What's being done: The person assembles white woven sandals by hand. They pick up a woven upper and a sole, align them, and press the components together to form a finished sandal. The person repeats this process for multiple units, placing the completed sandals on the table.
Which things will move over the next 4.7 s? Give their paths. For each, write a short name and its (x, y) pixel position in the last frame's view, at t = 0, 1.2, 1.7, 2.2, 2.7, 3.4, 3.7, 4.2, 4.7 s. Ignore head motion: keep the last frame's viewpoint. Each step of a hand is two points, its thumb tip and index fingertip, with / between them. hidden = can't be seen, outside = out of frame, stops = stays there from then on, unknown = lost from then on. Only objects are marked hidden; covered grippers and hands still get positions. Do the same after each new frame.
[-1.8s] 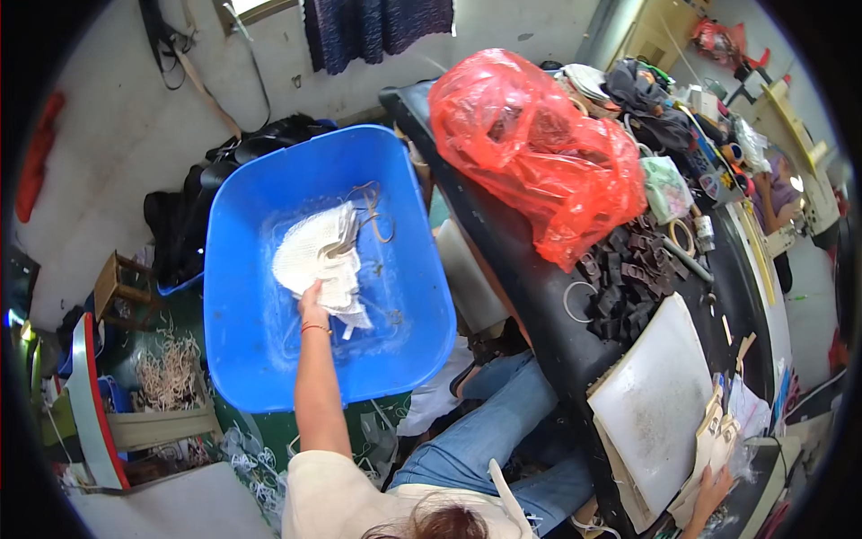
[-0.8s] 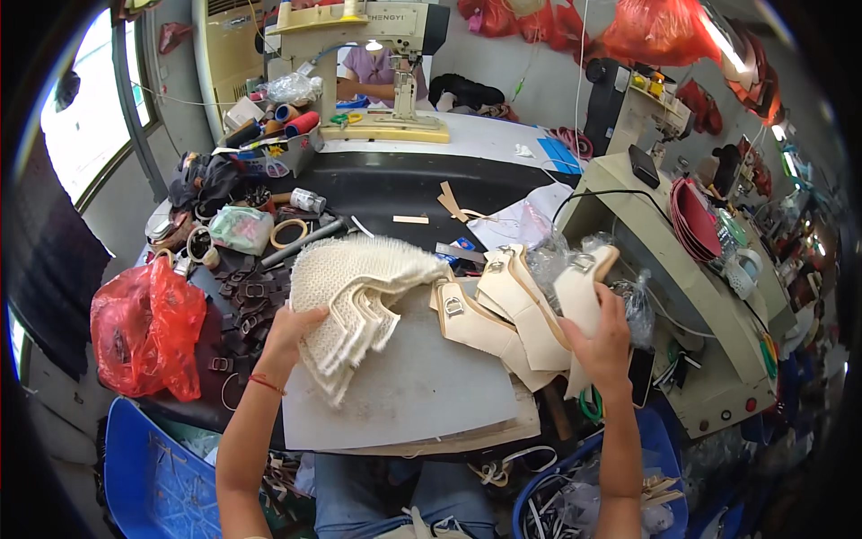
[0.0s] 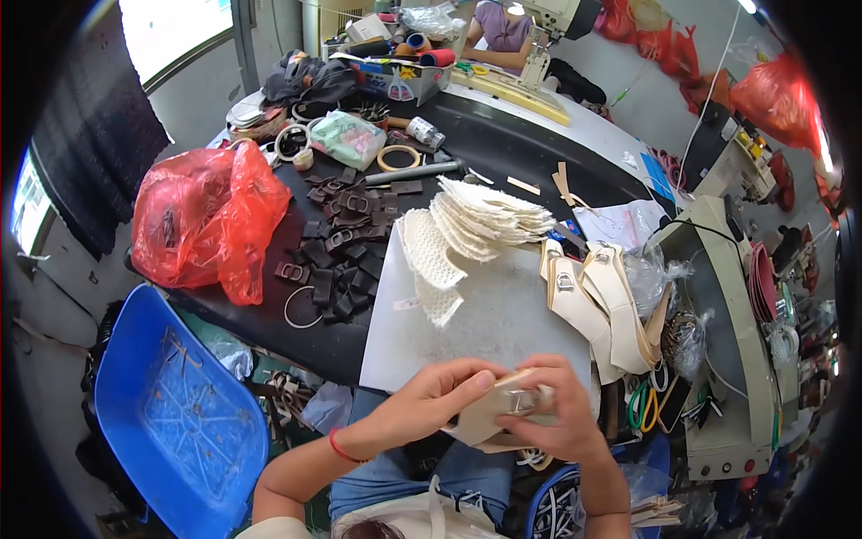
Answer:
white woven upper: hidden (530, 116) (481, 347) (487, 347) (470, 352) (459, 348) (453, 348) (453, 349) (478, 338)
cream leather heel strap with buckle: (492, 411) (580, 331) stops
white tape backing strip: hidden hidden hidden (522, 418) (512, 424) (497, 424) (491, 422) (549, 369) (549, 369)
left hand: (485, 371)/(500, 362) (479, 232)/(458, 196) (490, 447)/(491, 457) (501, 441)/(506, 444) (500, 451)/(498, 453) (484, 449)/(486, 448) (477, 444)/(483, 446) (450, 445)/(450, 456) (511, 378)/(511, 384)
right hand: (511, 414)/(528, 377) (538, 166)/(544, 170) (502, 414)/(510, 401) (519, 449)/(525, 437) (513, 453)/(519, 439) (502, 451)/(501, 440) (496, 446)/(497, 437) (564, 401)/(572, 392) (540, 340)/(539, 325)

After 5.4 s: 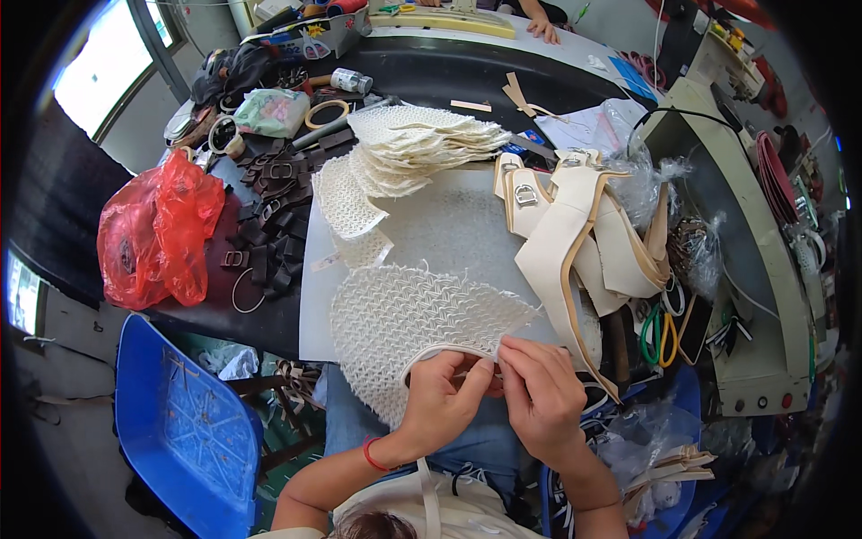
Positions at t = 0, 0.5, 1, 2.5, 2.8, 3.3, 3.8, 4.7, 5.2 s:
white woven upper: (404, 317) (390, 321) (382, 279) stops
cream leather heel strap with buckle: (555, 249) (555, 249) (555, 249) (471, 478) (464, 480) (479, 476) (479, 472) (471, 466) (452, 481)
left hand: (488, 363)/(497, 359) (476, 385)/(476, 372) (463, 339)/(465, 329) (459, 447)/(479, 461) (451, 450)/(479, 458) (478, 461)/(485, 473) (467, 458)/(483, 464) (491, 451)/(504, 459) (490, 452)/(504, 460)
right hand: (508, 366)/(508, 346) (492, 382)/(491, 366) (599, 316)/(610, 304) (477, 485)/(465, 479) (478, 476)/(463, 456) (485, 485)/(476, 496) (492, 475)/(482, 486) (492, 468)/(488, 475) (482, 476)/(472, 488)

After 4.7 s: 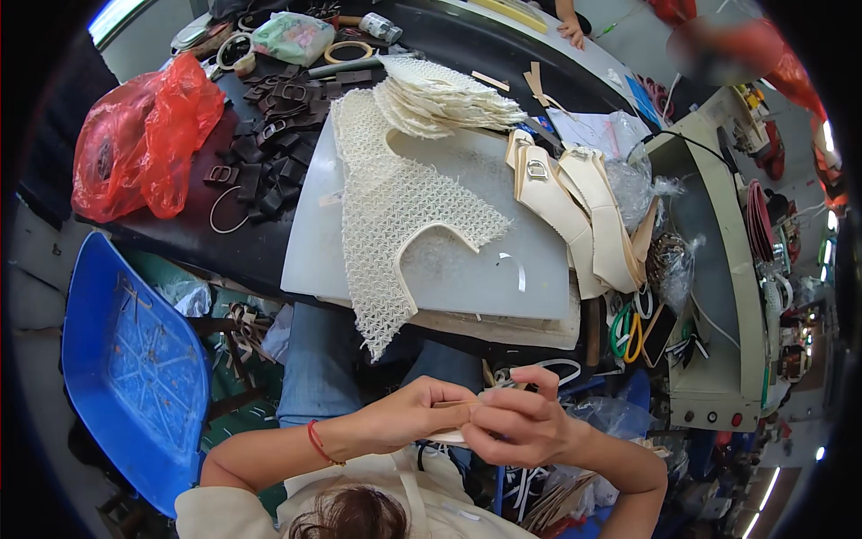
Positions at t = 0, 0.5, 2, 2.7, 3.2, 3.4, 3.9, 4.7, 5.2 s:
white woven upper: (395, 218) (395, 218) (393, 223) (396, 218) (371, 227) (411, 238) (408, 244) (487, 355) (487, 355)
cream leather heel strap with buckle: (461, 424) (436, 440) (442, 376) (428, 356) (422, 354) (424, 371) (417, 378) (686, 370) (571, 237)
left hand: (476, 413)/(486, 423) (471, 414)/(483, 425) (381, 330)/(400, 329) (391, 342)/(404, 339) (396, 367)/(403, 336) (402, 375)/(410, 339) (400, 374)/(410, 358) (642, 435)/(651, 411) (578, 347)/(637, 287)
right hand: (477, 430)/(475, 437) (464, 439)/(456, 450) (455, 368)/(458, 347) (427, 349)/(436, 327) (432, 328)/(449, 312) (444, 346)/(442, 342) (435, 335)/(432, 333) (740, 437)/(764, 403) (608, 328)/(572, 322)

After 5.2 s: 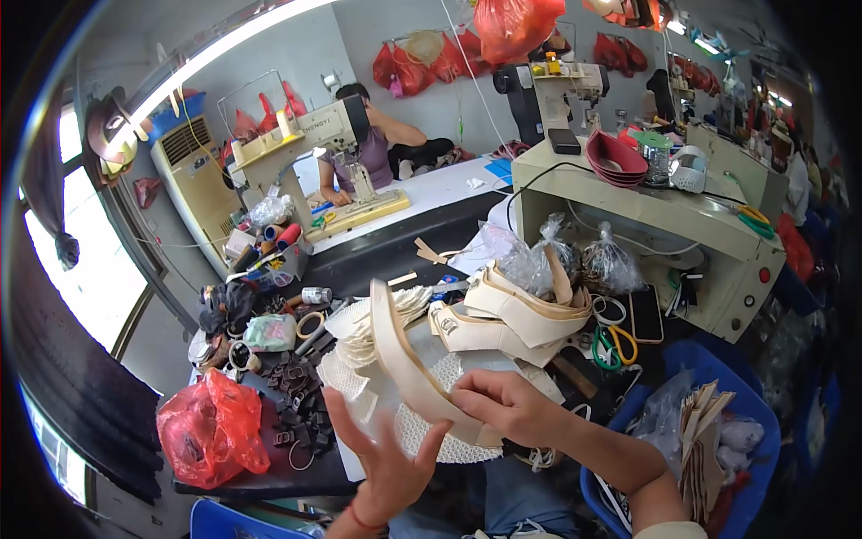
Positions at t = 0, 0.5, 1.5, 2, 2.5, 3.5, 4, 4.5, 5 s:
white woven upper: (438, 434) (438, 434) (438, 434) (438, 434) (438, 434) (435, 428) (392, 408) (408, 401) (402, 406)
cream leather heel strap with buckle: (415, 377) (373, 386) (405, 385) (414, 378) (479, 394) (503, 467) (505, 474) (468, 446) (465, 452)
left hand: (436, 419)/(405, 389) (414, 422)/(419, 410) (425, 425)/(436, 407) (439, 432)/(452, 411) (379, 397)/(370, 390) (442, 400)/(446, 386) (408, 426)/(436, 432) (432, 426)/(453, 430) (433, 435)/(445, 421)
right hand: (456, 399)/(448, 408) (423, 390)/(424, 403) (440, 376)/(436, 393) (436, 376)/(441, 392) (521, 391)/(522, 379) (496, 421)/(485, 422) (500, 430)/(489, 428) (484, 410)/(495, 389) (481, 414)/(482, 391)

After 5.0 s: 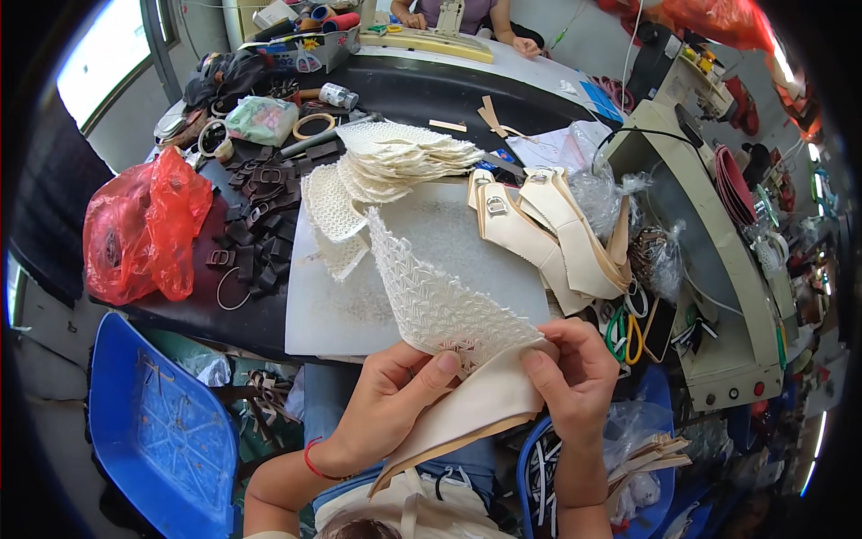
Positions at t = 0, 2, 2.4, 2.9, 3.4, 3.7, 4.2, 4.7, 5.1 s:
white woven upper: (442, 307) (466, 333) (477, 346) (450, 338) (445, 343) (520, 188) (530, 56) (530, 146) (530, 146)
cream leather heel strap with buckle: (482, 402) (338, 419) (356, 393) (356, 394) (368, 403) (353, 273) (497, 71) (498, 119) (498, 119)
cream leather heel strap with buckle: hidden hidden hidden hidden hidden hidden (555, 204) (555, 204) (577, 204)
left hand: (455, 363)/(470, 342) (421, 444)/(419, 422) (412, 427)/(406, 398) (381, 422)/(383, 392) (375, 413)/(386, 390) (399, 305)/(409, 250) (398, 207)/(397, 157) (363, 182)/(371, 140) (480, 321)/(486, 284)
right hand: (524, 358)/(539, 328) (447, 409)/(439, 396) (435, 434)/(435, 395) (426, 450)/(428, 410) (428, 447)/(431, 431) (529, 311)/(538, 287) (531, 146)/(540, 137) (561, 229)/(576, 196) (580, 236)/(598, 200)

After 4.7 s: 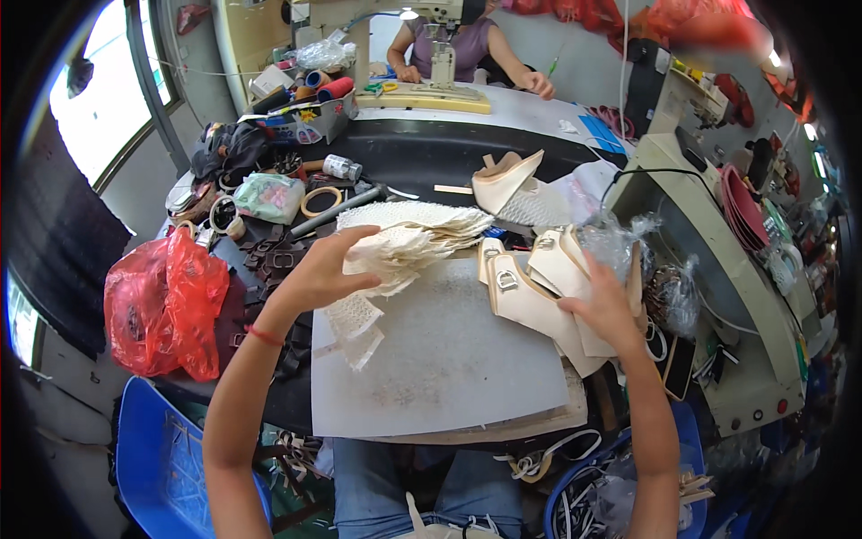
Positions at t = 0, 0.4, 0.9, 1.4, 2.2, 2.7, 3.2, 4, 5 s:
cream leather heel strap with buckle: (566, 269) (585, 271) (472, 472) (469, 493) (458, 494) (455, 499) (469, 456) (619, 474) (543, 483)
white woven upper: hidden hidden hidden hidden hidden hidden hidden (360, 218) (401, 392)
left hand: (373, 275)/(377, 230) (495, 404)/(499, 367) (453, 441)/(475, 440) (460, 477)/(475, 488) (455, 480)/(471, 488) (444, 474)/(447, 459) (440, 469)/(440, 453) (370, 265)/(374, 259) (454, 482)/(459, 485)
right hand: (572, 291)/(585, 255) (590, 305)/(605, 268) (484, 463)/(483, 432) (474, 503)/(474, 506) (463, 495)/(457, 493) (472, 494)/(471, 491) (477, 472)/(467, 397) (658, 405)/(644, 409) (472, 485)/(467, 470)

